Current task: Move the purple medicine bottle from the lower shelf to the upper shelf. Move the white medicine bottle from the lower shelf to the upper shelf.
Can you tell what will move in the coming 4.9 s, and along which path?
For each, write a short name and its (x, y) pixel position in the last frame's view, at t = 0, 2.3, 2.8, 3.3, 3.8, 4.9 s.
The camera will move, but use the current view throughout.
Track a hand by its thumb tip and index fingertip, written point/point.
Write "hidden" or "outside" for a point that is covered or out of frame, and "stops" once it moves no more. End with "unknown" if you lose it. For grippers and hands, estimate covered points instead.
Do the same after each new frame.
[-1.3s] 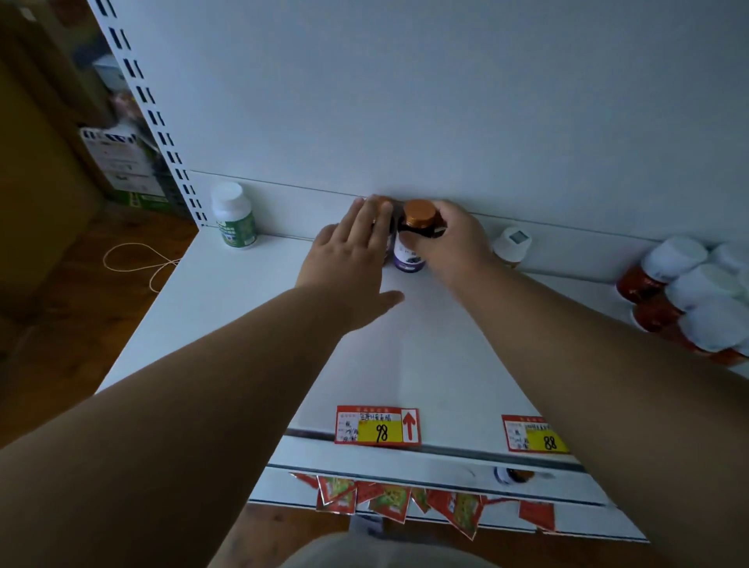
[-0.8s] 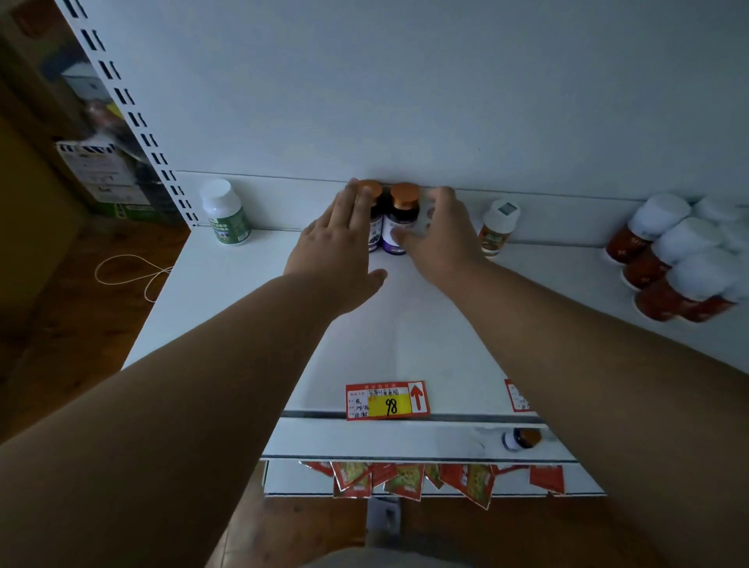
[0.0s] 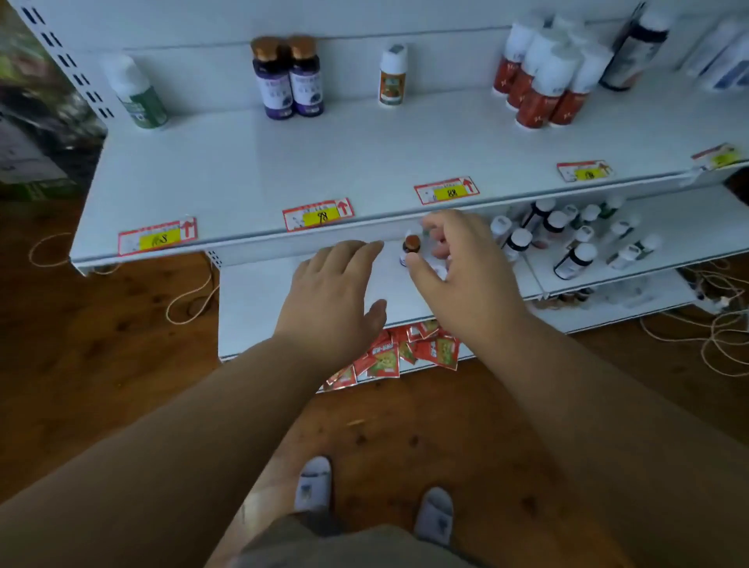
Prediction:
right hand: (410, 256)/(421, 220) outside outside outside outside outside

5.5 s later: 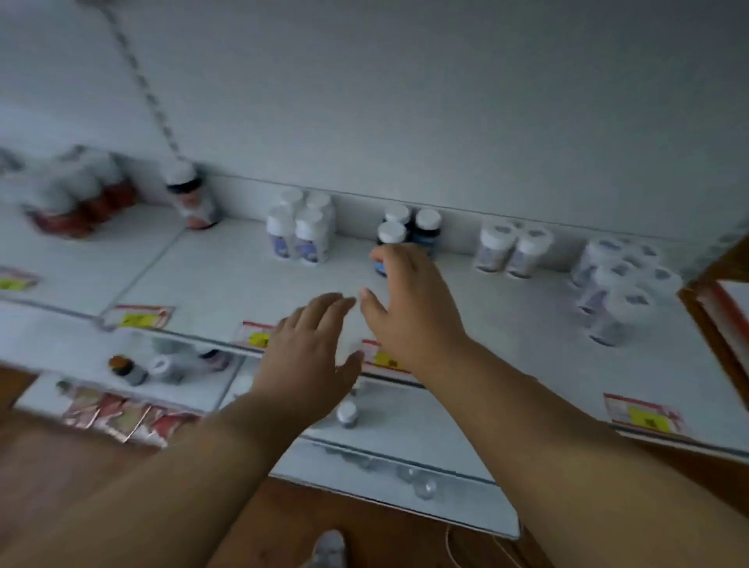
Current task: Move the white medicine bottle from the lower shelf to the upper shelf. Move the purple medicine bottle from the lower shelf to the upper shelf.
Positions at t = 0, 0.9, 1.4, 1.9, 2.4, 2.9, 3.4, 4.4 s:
purple medicine bottle with orange cap: (22, 435) (22, 435) (22, 435) (22, 435) (32, 438) outside outside outside
left hand: (360, 352)/(347, 302) outside outside outside outside outside outside outside
right hand: (364, 290)/(375, 256) outside outside outside (23, 447)/(36, 416) outside outside outside

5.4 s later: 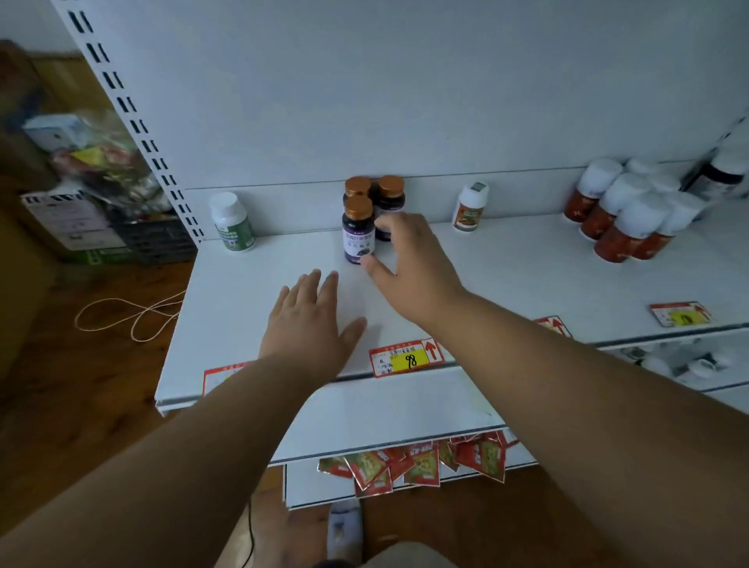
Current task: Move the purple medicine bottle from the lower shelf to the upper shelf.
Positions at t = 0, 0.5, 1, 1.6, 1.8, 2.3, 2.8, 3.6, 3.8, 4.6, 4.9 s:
purple medicine bottle with orange cap: (474, 359) (474, 359) (474, 359) (466, 367) (461, 355) (470, 393) (590, 506) (429, 286) (414, 233) (390, 215) (390, 215)
left hand: (363, 311)/(331, 264) (462, 479)/(448, 410) (512, 481)/(497, 415) (449, 410)/(447, 372) (450, 399)/(448, 363) (460, 407)/(453, 376) (602, 555)/(551, 467) (427, 339)/(389, 267) (409, 265)/(383, 197) (394, 317)/(376, 256) (505, 347)/(477, 267)
right hand: (367, 257)/(376, 223) (503, 423)/(509, 384) (531, 455)/(542, 421) (457, 380)/(474, 356) (453, 367)/(466, 349) (472, 391)/(479, 380) (622, 471)/(600, 457) (410, 262)/(432, 220) (402, 229)/(420, 192) (404, 273)/(411, 224) (511, 278)/(517, 224)

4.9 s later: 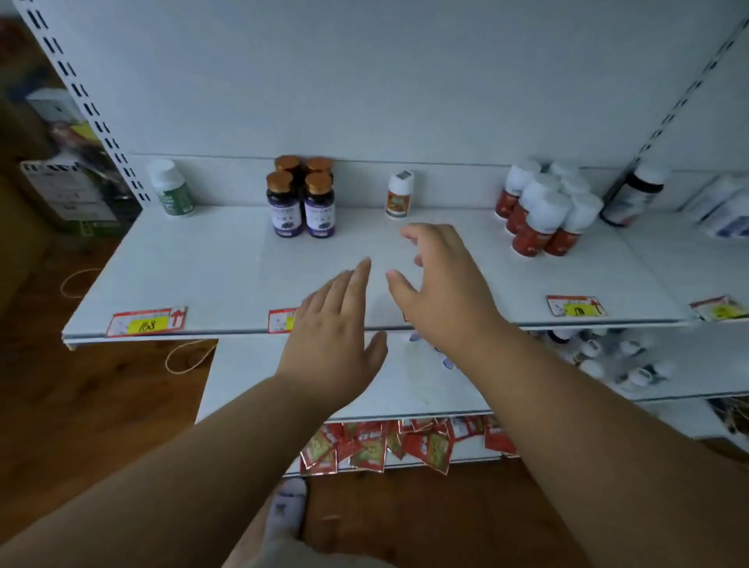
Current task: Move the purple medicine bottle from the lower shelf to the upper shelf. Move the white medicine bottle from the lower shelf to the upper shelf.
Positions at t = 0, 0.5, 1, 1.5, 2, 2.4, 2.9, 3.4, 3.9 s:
white medicine bottle with blue label: (422, 358) (422, 358) (422, 358) (416, 348) (466, 429) (627, 503) outside outside (641, 284)
left hand: (386, 332)/(363, 259) (492, 459)/(483, 398) (415, 413)/(415, 380) (408, 380)/(409, 351) (481, 457)/(474, 413) (710, 552)/(671, 466) outside outside outside
right hand: (389, 270)/(401, 227) (525, 433)/(529, 404) (426, 403)/(437, 386) (418, 358)/(422, 341) (480, 416)/(488, 417) (709, 491)/(682, 485) outside outside outside

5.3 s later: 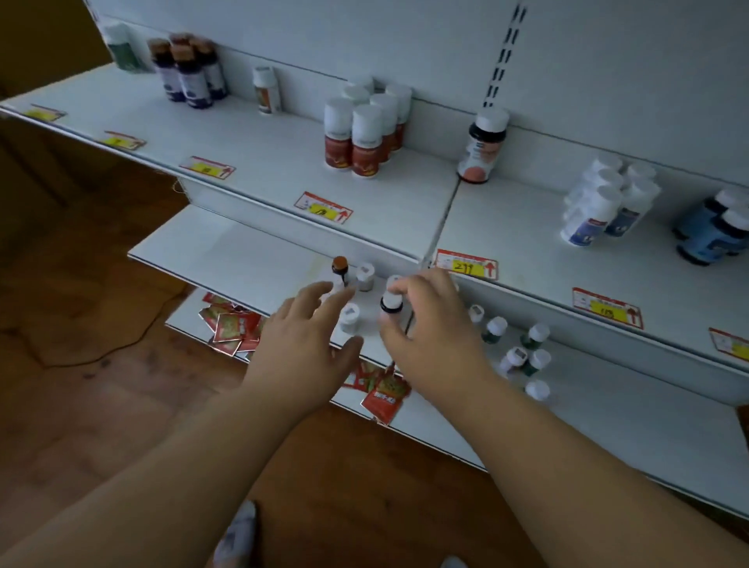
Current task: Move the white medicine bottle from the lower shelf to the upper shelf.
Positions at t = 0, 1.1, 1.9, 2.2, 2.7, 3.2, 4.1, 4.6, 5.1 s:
white medicine bottle with gold label: (349, 317) (339, 299) (271, 351) (326, 407) outside outside outside outside outside
left hand: (360, 335)/(350, 285) (315, 316)/(310, 296) (171, 387)/(206, 321) (182, 490)/(247, 337) outside outside outside outside (727, 299)/(711, 221)
right hand: (381, 306)/(387, 281) (322, 302)/(334, 292) (241, 327)/(253, 324) (225, 387)/(294, 349) outside outside outside outside outside

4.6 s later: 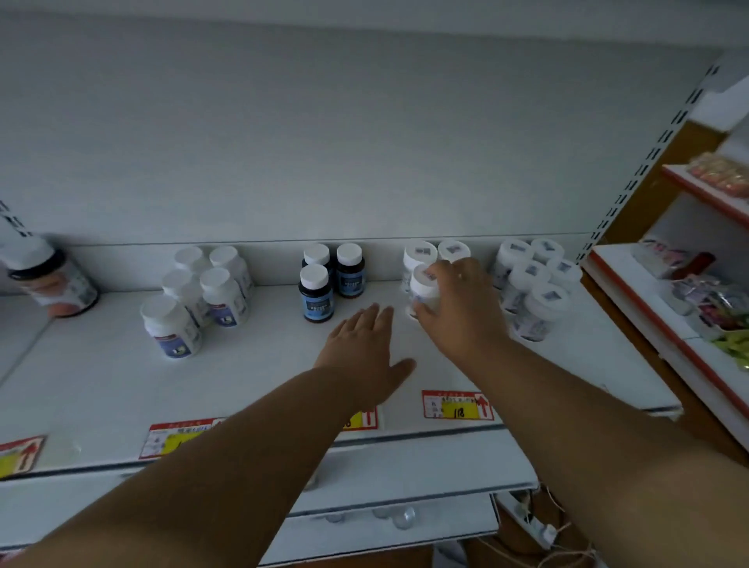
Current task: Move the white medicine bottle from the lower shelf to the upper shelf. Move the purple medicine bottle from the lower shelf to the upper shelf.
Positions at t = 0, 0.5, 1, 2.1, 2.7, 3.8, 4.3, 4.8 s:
white medicine bottle with gold label: (424, 290) (446, 294) stops
white medicine bottle with blue label: outside outside outside outside outside outside (177, 315) (159, 316)
left hand: (415, 356)/(391, 298) (241, 435)/(208, 351) outside outside outside outside (157, 366)/(145, 291) (150, 367)/(135, 300)
right hand: (418, 303)/(432, 271) (250, 383)/(274, 327) outside outside/(5, 448) outside outside (178, 328)/(204, 281) (165, 332)/(178, 281)

